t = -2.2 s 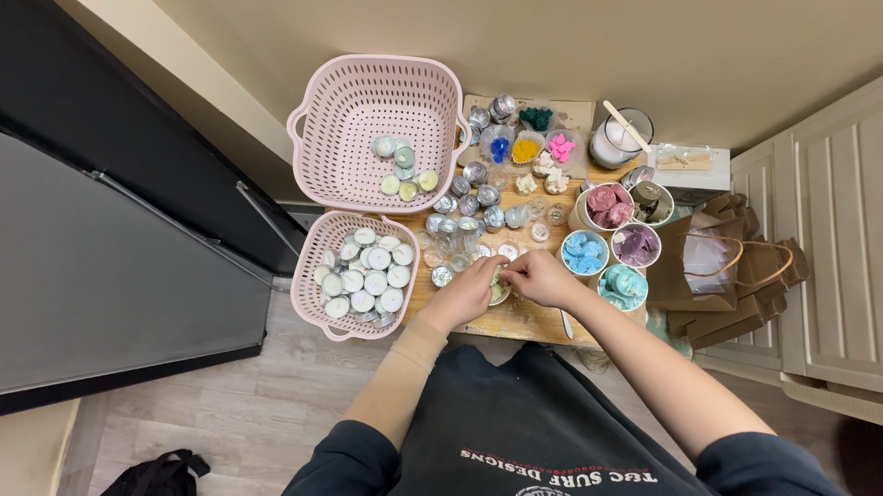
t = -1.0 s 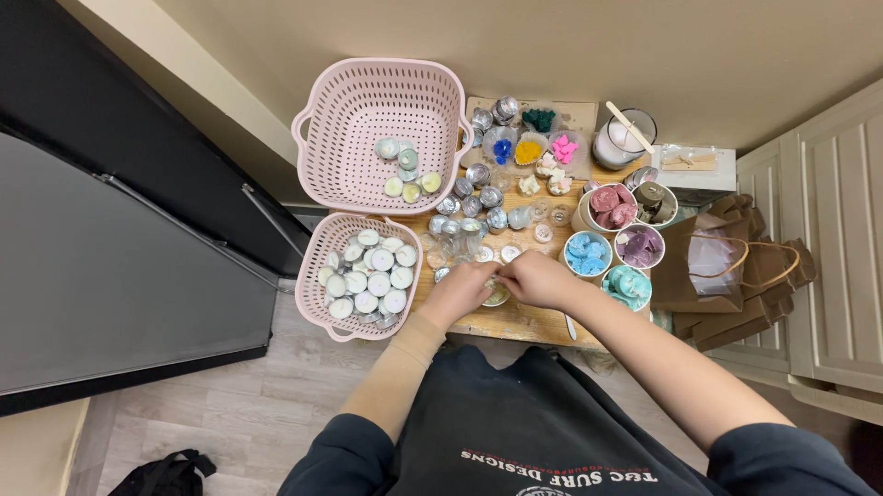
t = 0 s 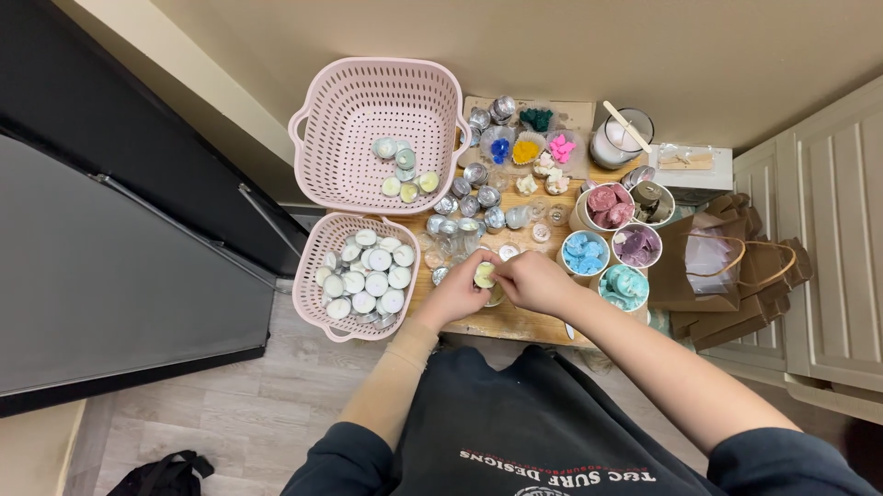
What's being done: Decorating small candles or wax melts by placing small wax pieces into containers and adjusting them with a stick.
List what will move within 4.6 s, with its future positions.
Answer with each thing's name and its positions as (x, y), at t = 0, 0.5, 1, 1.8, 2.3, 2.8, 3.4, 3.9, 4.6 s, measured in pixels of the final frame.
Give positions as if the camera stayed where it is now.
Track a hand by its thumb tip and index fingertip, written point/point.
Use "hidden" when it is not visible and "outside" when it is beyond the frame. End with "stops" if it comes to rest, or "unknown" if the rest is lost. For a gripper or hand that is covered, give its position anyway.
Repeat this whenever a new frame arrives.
small wooden stick: hidden hidden hidden hidden (512, 267) (502, 273) (495, 279) stops

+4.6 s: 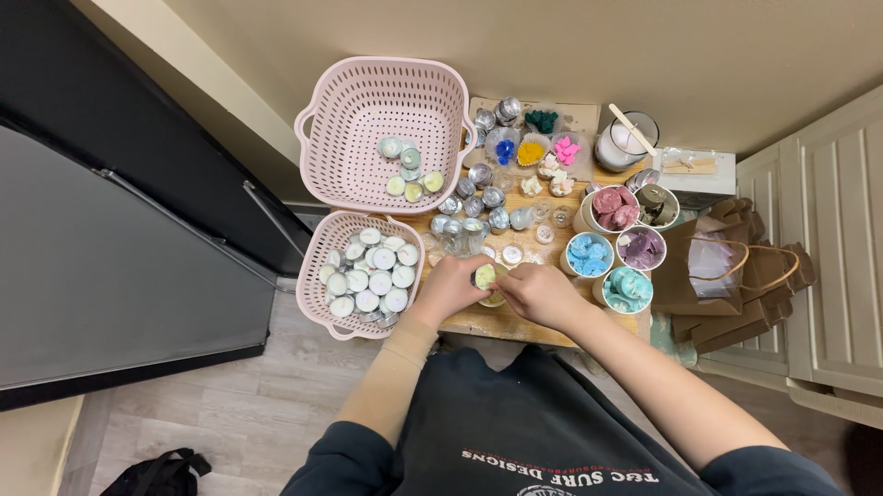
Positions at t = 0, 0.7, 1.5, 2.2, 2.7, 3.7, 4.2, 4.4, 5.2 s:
left hand: (497, 288)/(493, 266) (483, 292)/(490, 270) (477, 291)/(474, 280) (479, 290)/(473, 274) (484, 290)/(481, 259) (493, 298)/(490, 281) (504, 290)/(496, 276) (505, 285)/(491, 269) (495, 277)/(486, 266)

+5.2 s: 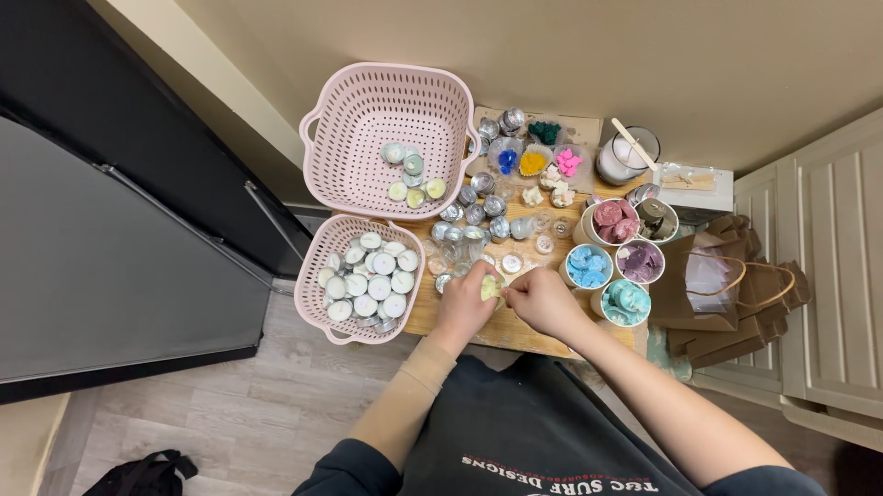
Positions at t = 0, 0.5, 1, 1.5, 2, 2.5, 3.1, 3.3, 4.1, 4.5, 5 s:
left hand: (500, 287)/(492, 276) (488, 279)/(497, 275) (481, 269)/(484, 277) (488, 273)/(489, 281) (484, 266)/(486, 274) (480, 269)/(477, 278) (485, 275)/(482, 277) (482, 271)/(480, 273) (490, 274)/(486, 278) (484, 269)/(486, 276) (482, 272)/(490, 275)

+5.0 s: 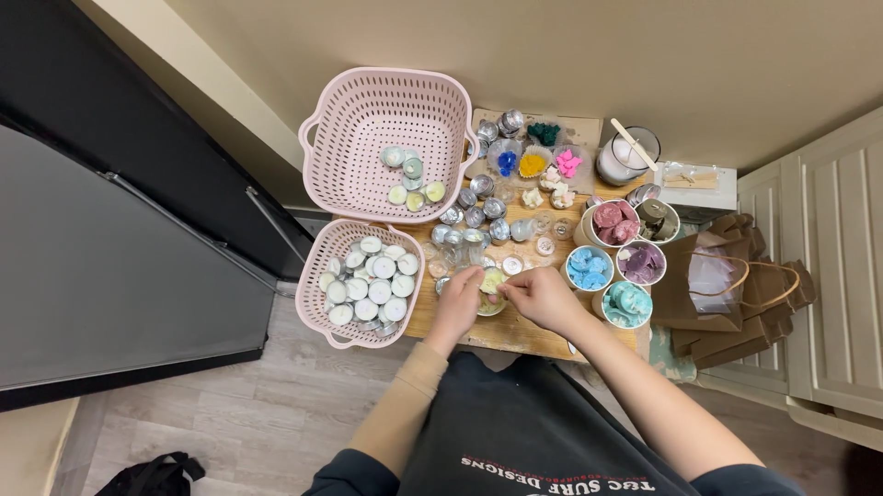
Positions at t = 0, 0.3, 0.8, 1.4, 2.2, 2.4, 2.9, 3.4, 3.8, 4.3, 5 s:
metal tealight tin with pale yellow wax: (491, 280) (490, 284) (495, 288) (496, 286) (496, 287) (495, 287) (495, 284) (494, 290) (489, 294) (476, 294) (478, 293)
left hand: (480, 272)/(489, 275) (491, 272)/(489, 287) (492, 280)/(488, 296) (493, 282)/(486, 299) (492, 276)/(494, 288) (489, 274)/(494, 287) (486, 276)/(494, 279) (485, 299)/(502, 275) (485, 307)/(494, 284) (472, 313)/(478, 287) (488, 314)/(490, 277)
right hand: (501, 290)/(502, 294) (501, 293)/(510, 299) (502, 297)/(509, 304) (499, 296)/(508, 310) (502, 286)/(508, 298) (503, 285)/(510, 296) (505, 282)/(514, 295) (505, 288)/(514, 302) (501, 293)/(509, 306) (501, 300)/(506, 315) (495, 303)/(497, 302)

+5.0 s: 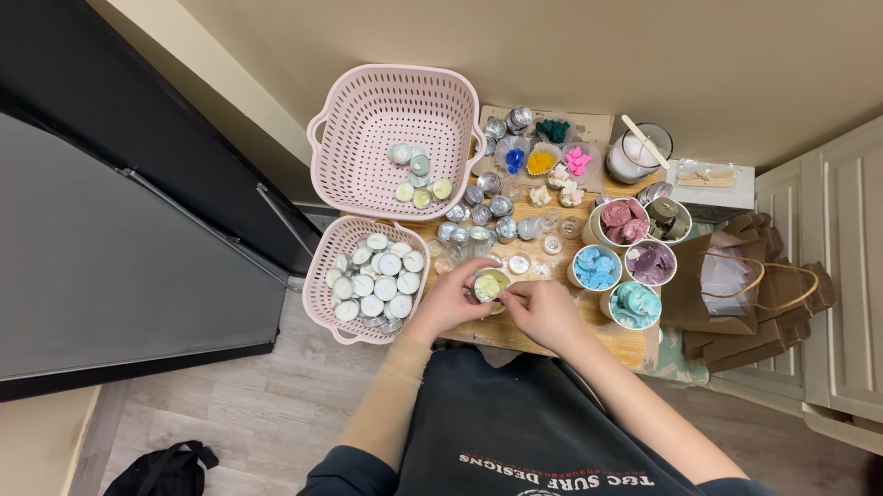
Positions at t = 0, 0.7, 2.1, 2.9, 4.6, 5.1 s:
metal tealight tin with pale yellow wax: (486, 287) (489, 292) (493, 287) (477, 287) (433, 306) (466, 273)
small wooden stick: (499, 293) (504, 294) (515, 294) (586, 327) hidden hidden
clear plastic bag of wooden sticks: (705, 175) (705, 175) (705, 175) (705, 175) (705, 175) (668, 187)
left hand: (495, 307)/(497, 270) (507, 305)/(503, 292) (506, 301)/(500, 280) (492, 302)/(486, 282) (449, 322)/(444, 292) unknown
right hand: (502, 296)/(505, 296) (509, 295)/(512, 305) (523, 299)/(527, 297) (585, 326)/(590, 326) (728, 230)/(733, 221) (664, 191)/(673, 186)

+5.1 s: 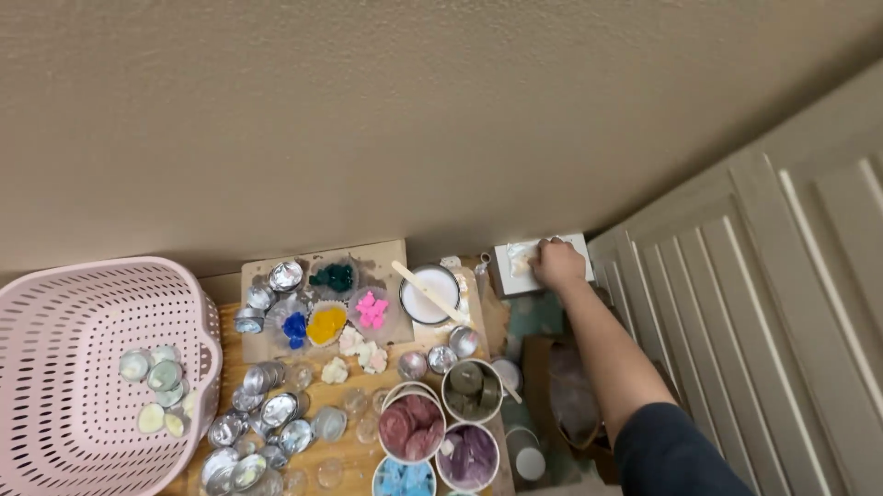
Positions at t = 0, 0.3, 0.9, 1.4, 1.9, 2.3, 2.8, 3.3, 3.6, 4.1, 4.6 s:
metal tealight tin with pale yellow wax: (327, 460) (338, 436) (363, 383) (355, 441) stops
small wooden stick: hidden hidden hidden (509, 369) hidden hidden hidden outside stops
clear plastic bag of wooden sticks: (531, 259) (534, 252) (661, 216) (661, 216) (661, 216) (545, 246) (546, 246) (452, 400) outside outside outside
right hand: (531, 260)/(540, 248) (538, 246)/(543, 242) (596, 448)/(599, 440) (511, 379)/(517, 364) (573, 275)/(572, 262) (555, 267)/(550, 229) (545, 255)/(556, 243) (476, 375)/(483, 364) (460, 438)/(456, 430) outside outside

